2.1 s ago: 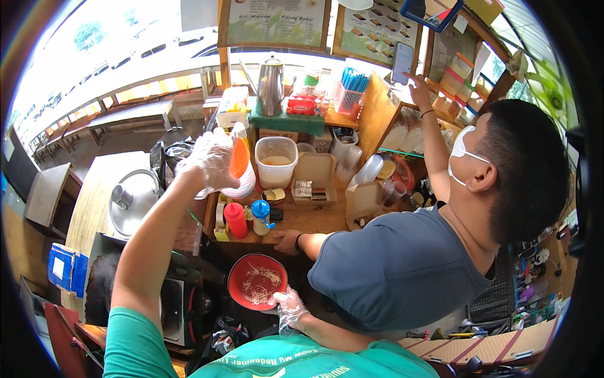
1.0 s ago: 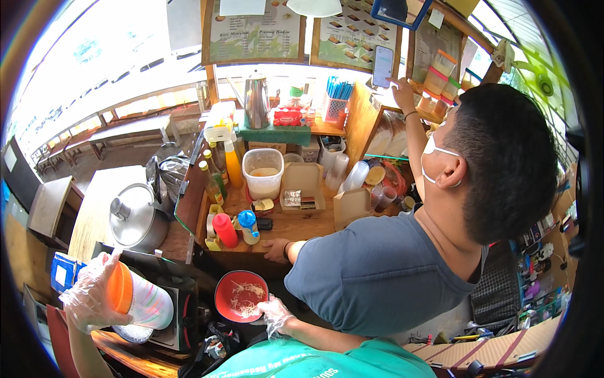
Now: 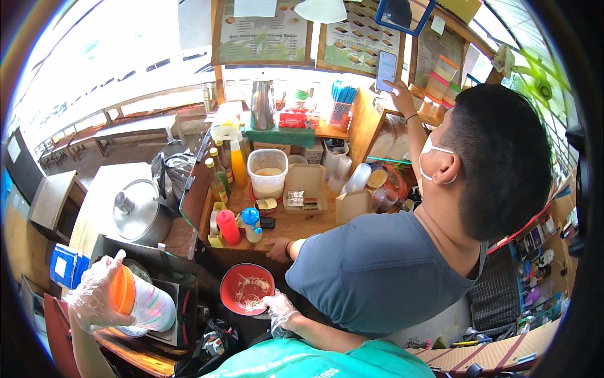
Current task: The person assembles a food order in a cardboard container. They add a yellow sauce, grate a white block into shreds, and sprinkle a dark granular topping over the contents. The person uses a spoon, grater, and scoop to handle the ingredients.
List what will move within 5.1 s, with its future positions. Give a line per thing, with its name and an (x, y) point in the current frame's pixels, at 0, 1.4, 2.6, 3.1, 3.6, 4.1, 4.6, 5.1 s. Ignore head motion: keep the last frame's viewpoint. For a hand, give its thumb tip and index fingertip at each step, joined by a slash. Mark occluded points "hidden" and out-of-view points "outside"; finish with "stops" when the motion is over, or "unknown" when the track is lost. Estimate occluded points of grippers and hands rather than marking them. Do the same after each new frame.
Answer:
clear plastic canister with coloured streaks: (151, 303) (142, 372) (128, 368) (129, 367) (130, 367) (130, 370) outside outside
round orange lid: (122, 290) (111, 360) (100, 360) (100, 361) (102, 363) (108, 370) outside outside
red bowl: (247, 289) (245, 283) (301, 203) (307, 211) (299, 215) (289, 212) stops
left hand: (129, 324)/(117, 255) outside/(97, 328) outside/(84, 327) outside/(86, 330) outside/(87, 333) outside/(92, 338) outside outside
right hand: (261, 304)/(260, 292) (258, 299)/(258, 289) (286, 214)/(285, 215) (290, 218)/(285, 220) (292, 218)/(291, 216) (284, 207)/(286, 208) outside outside

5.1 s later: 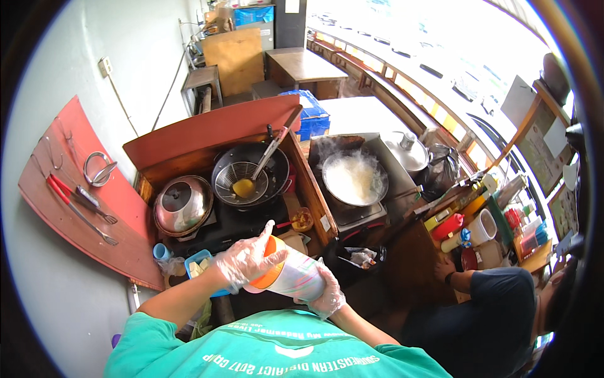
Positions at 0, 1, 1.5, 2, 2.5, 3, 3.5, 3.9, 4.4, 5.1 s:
clear plastic canister with coloured streaks: (297, 274) (289, 260) (307, 259) (275, 262) (290, 267) (287, 278) (295, 269) (305, 268) (315, 275) (313, 275)
round orange lid: (268, 263) (243, 251) (272, 230) (251, 234) (272, 248) (289, 260) (306, 254) (299, 260) (309, 266) (308, 266)
pink plastic spoon: hidden hidden (295, 262) (287, 266) (279, 269) (275, 265) (272, 262) (252, 244) (253, 252) (253, 249)
left hand: (286, 263)/(268, 232) (242, 234)/(254, 237) (229, 221)/(229, 208) (274, 272)/(280, 268) (274, 271)/(270, 265) (281, 272)/(282, 274) (262, 257)/(263, 263) (238, 242)/(239, 249) (241, 251)/(242, 258) (244, 248)/(244, 250)
right hand: (323, 267)/(304, 264) (320, 254)/(297, 253) (307, 244)/(292, 236) (296, 241)/(275, 244) (313, 255)/(294, 258) (310, 265)/(297, 268) (322, 263)/(307, 263) (335, 266)/(318, 267) (345, 273)/(327, 273) (345, 273)/(325, 274)

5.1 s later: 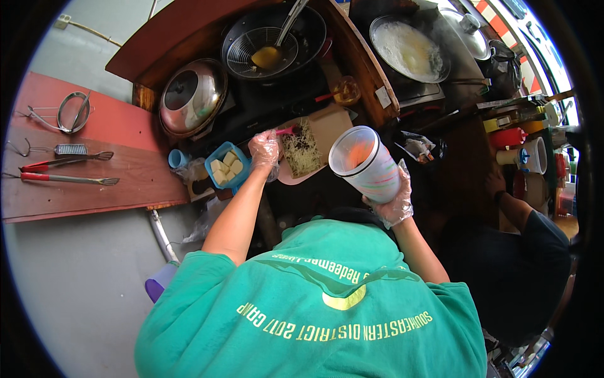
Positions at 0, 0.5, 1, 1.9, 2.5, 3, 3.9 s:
clear plastic canister with coloured streaks: (365, 165) (361, 169) (339, 181) (345, 171) (365, 177) (361, 177) (336, 187)
round orange lid: (359, 153) (353, 158) (344, 156) (339, 158) (359, 163) (355, 163) (346, 164)
pink plastic spoon: (286, 131) (281, 136) (283, 139) (286, 145) (290, 152) (294, 151) hidden
left hand: (275, 132)/(275, 134) (273, 138)/(272, 139) (322, 183)/(323, 180) (267, 142)/(270, 149) (277, 147)/(279, 156) (282, 149)/(282, 157) (324, 179)/(323, 177)
right hand: (405, 168)/(379, 164) (399, 171)/(374, 168) (370, 169)/(349, 168) (384, 174)/(364, 169) (401, 184)/(379, 177) (397, 182)/(375, 176) (369, 178)/(349, 176)

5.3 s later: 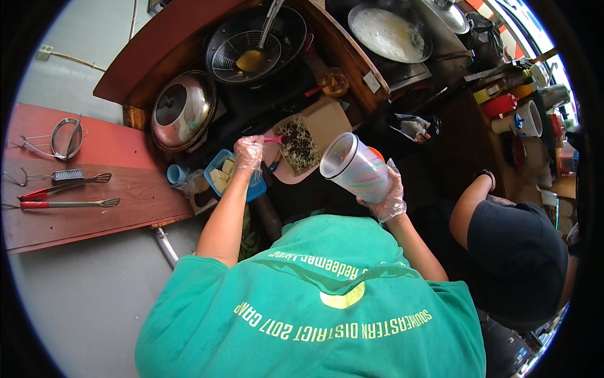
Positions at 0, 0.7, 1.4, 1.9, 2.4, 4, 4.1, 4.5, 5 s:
clear plastic canister with coloured streaks: (356, 168) (353, 168) (344, 175) (354, 163) (359, 163) (375, 140) (380, 135) (473, 63) (520, 125)
round orange lid: (375, 155) (371, 153) (350, 151) (373, 151) hidden hidden hidden (469, 102) (470, 151)
pink plastic spoon: (275, 139) (270, 133) (278, 139) (284, 144) (283, 158) (364, 144) (370, 140) (454, 68) (510, 121)
left hand: (262, 136)/(263, 141) (261, 134)/(261, 137) (333, 164)/(331, 162) (266, 142)/(270, 147) (274, 155)/(274, 158) (347, 127)/(356, 117) (352, 123)/(363, 114) (443, 43)/(442, 38) (508, 107)/(510, 113)
right hand: (393, 166)/(370, 163) (390, 164)/(367, 162) (374, 164)/(352, 162) (390, 161)/(368, 158) (396, 164)/(374, 161) (425, 143)/(390, 133) (431, 141)/(395, 129) (469, 113)/(481, 104) (473, 158)/(476, 162)

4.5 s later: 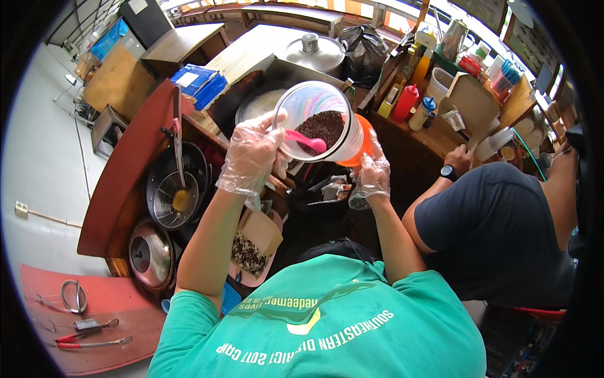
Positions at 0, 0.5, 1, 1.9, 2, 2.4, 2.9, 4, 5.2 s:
clear plastic canister with coloured streaks: (319, 123) (419, 119) (448, 144) (449, 141) (449, 141) (449, 138) (447, 137) (472, 121) (445, 76)
round orange lid: (357, 142) (396, 171) (458, 180) (461, 124) (463, 127) (455, 129) (456, 125) (475, 103) (445, 66)
pink plastic spoon: (307, 141) (406, 125) hidden hidden hidden hidden hidden hidden hidden
left hand: (282, 130)/(286, 120) (398, 113)/(403, 117) (438, 144)/(434, 142) (464, 128)/(461, 114) (463, 143)/(468, 114) (452, 141)/(463, 123) (457, 139)/(465, 123) (471, 122)/(489, 104) (439, 75)/(454, 58)
right hand: (360, 153)/(370, 133) (401, 176)/(407, 175) (459, 184)/(462, 187) (464, 149)/(466, 137) (463, 147)/(474, 139) (438, 138)/(454, 131) (435, 142)/(449, 136) (477, 123)/(460, 111) (466, 104)/(453, 105)

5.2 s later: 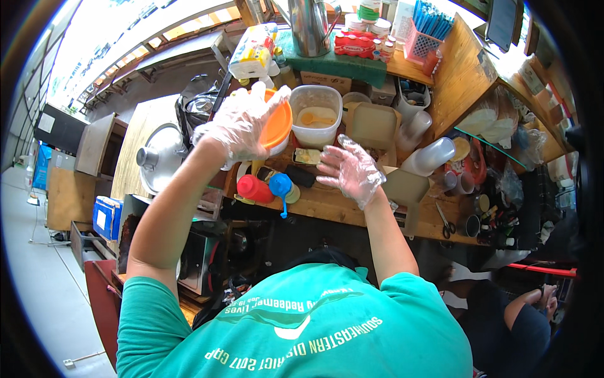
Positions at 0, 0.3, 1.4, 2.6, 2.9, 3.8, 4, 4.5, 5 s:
round orange lid: (272, 120) (275, 132) (269, 135) stops
open cardboard food box: (371, 135) (371, 135) (371, 135) (371, 135) (371, 135) (367, 132) (364, 138) (344, 161) (344, 167)
left hand: (267, 143)/(285, 89) (269, 155)/(282, 105) (193, 313)/(182, 313) (226, 363)/(227, 363) (231, 361)/(232, 362) (257, 331)/(257, 332) (257, 330)/(256, 331) (256, 329)/(256, 329) (260, 337)/(261, 336)
right hand: (348, 141)/(328, 149) (353, 166)/(337, 175) (211, 309)/(225, 313) (237, 341)/(245, 334) (262, 331)/(272, 322) (344, 172)/(347, 169) (342, 181)/(346, 179) (339, 214)/(345, 210) (365, 106)/(362, 110)

